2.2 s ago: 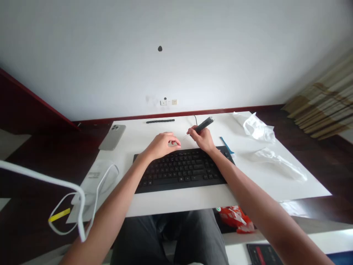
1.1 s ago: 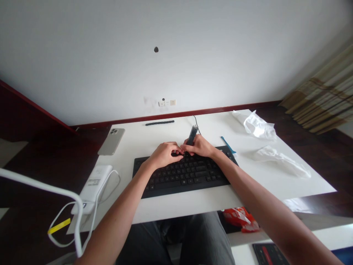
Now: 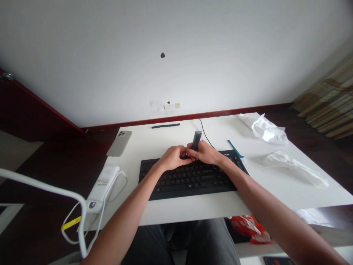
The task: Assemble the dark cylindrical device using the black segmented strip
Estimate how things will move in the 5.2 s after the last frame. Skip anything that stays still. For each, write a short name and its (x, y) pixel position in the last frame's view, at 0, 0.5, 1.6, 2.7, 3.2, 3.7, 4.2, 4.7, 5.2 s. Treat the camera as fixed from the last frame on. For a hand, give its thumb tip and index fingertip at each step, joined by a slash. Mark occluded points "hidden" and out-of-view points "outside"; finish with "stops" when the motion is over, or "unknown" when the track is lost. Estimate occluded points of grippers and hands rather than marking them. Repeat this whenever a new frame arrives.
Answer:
dark cylindrical keycap puller tool: (196, 142) (193, 141) (194, 143) (203, 138) (194, 139) (142, 127) stops
small black keycap: hidden hidden hidden hidden hidden (187, 159) (186, 153) (182, 124) (181, 123)
left hand: (192, 161)/(187, 160) (188, 160)/(190, 157) (191, 158)/(192, 152) (189, 150)/(189, 135) (185, 149)/(186, 144) (143, 136)/(143, 140) (143, 135)/(144, 137) stops
right hand: (188, 152)/(190, 158) (185, 149)/(188, 155) (187, 148)/(194, 154) (194, 137)/(184, 131) (186, 148)/(177, 137) (189, 160)/(186, 160) (188, 155)/(184, 153) (183, 125)/(182, 123) (184, 125)/(182, 123)

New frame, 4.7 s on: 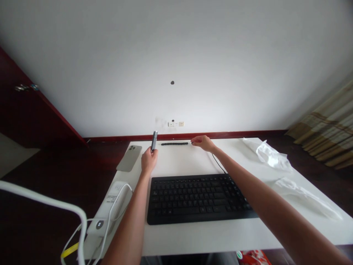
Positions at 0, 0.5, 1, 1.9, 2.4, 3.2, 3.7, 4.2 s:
dark cylindrical keycap puller tool: (154, 143) (155, 142) (156, 143) (156, 143) (156, 143) (157, 143) (175, 146) (201, 162)
left hand: (156, 150)/(156, 152) (156, 150)/(157, 152) (157, 151)/(157, 153) (157, 151)/(158, 153) (157, 151)/(158, 153) (158, 151)/(158, 153) (172, 153)/(169, 157) (192, 168)/(191, 167)
right hand: (193, 144)/(191, 142) (192, 143)/(190, 141) (192, 143)/(189, 141) (192, 144)/(188, 141) (192, 144)/(189, 139) (201, 150)/(198, 148) (201, 162)/(196, 155) (202, 163)/(196, 162)

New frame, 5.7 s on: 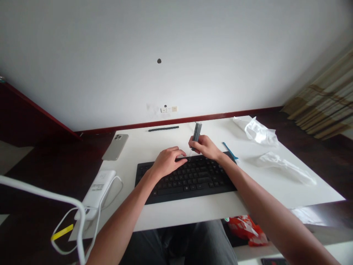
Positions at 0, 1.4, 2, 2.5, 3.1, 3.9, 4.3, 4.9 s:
dark cylindrical keycap puller tool: (196, 135) (194, 145) (194, 144) (191, 142) (191, 143) (190, 145) (190, 147) (189, 151)
left hand: (186, 160)/(186, 157) (192, 164)/(184, 164) (190, 162)/(187, 162) (187, 160)/(190, 159) (188, 161)/(189, 158) stops
right hand: (190, 143)/(193, 149) (189, 155)/(188, 157) (188, 156)/(190, 157) (186, 153)/(191, 160) (189, 154)/(195, 160) (192, 154)/(189, 158) (192, 157)/(190, 161) (193, 158)/(192, 161)

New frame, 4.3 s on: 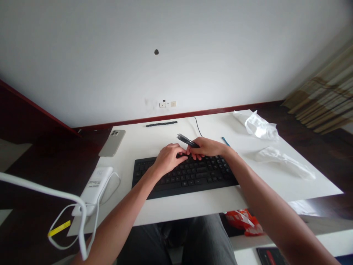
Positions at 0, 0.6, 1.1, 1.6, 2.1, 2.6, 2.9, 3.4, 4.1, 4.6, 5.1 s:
dark cylindrical keycap puller tool: (188, 142) (188, 146) (187, 144) (192, 138) (199, 140) (204, 140) (204, 139) (211, 144) (206, 151) (198, 152) (201, 145)
left hand: (186, 158)/(188, 156) (187, 158)/(186, 156) (187, 157)/(186, 156) (187, 157)/(188, 156) (186, 157)/(187, 155) (189, 154)/(192, 149) (189, 152)/(189, 154) (189, 153)/(188, 154) (186, 157)/(187, 155) (186, 157)/(187, 155) (186, 157)/(190, 156)
right hand: (190, 152)/(189, 156) (191, 154)/(191, 156) (190, 152)/(190, 155) (187, 147)/(192, 152) (193, 147)/(192, 155) (193, 146)/(194, 151) (195, 141)/(191, 148) (193, 145)/(194, 154) (192, 152)/(193, 160) (188, 154)/(192, 161) (189, 152)/(194, 160)

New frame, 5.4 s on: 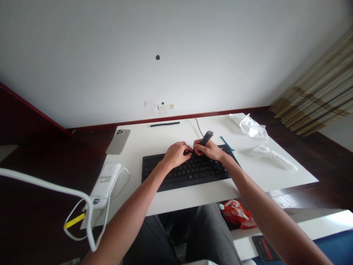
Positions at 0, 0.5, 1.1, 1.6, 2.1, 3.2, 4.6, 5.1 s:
dark cylindrical keycap puller tool: (205, 141) (205, 153) (204, 146) (201, 142) (200, 143) (200, 145) (213, 137) (212, 137)
right hand: (194, 146)/(198, 153) (194, 152)/(198, 157) (193, 148)/(196, 155) (190, 144)/(193, 153) (189, 144)/(195, 153) (190, 145)/(197, 153) (201, 135)/(204, 145) (200, 135)/(204, 145)

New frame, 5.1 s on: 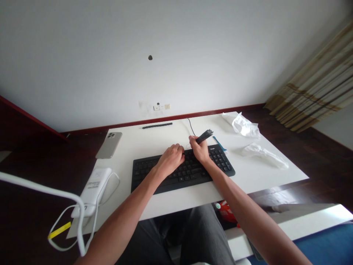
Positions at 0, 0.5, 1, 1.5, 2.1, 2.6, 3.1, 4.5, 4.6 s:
dark cylindrical keycap puller tool: (202, 138) (196, 140) (199, 141) (194, 144) (194, 142) (205, 140) (205, 142) (157, 129) (147, 127)
left hand: (182, 155)/(183, 155) (182, 155)/(183, 154) (180, 156)/(184, 151) (185, 157)/(185, 151) (187, 154)/(185, 152) (187, 157)/(185, 151) (184, 153)/(184, 151) (159, 133)/(153, 141) (150, 131)/(143, 139)
right hand: (190, 136)/(194, 146) (185, 139)/(193, 148) (188, 142)/(193, 151) (183, 146)/(189, 153) (184, 145)/(190, 152) (191, 138)/(194, 147) (193, 135)/(190, 141) (184, 159)/(182, 155) (184, 161)/(182, 157)

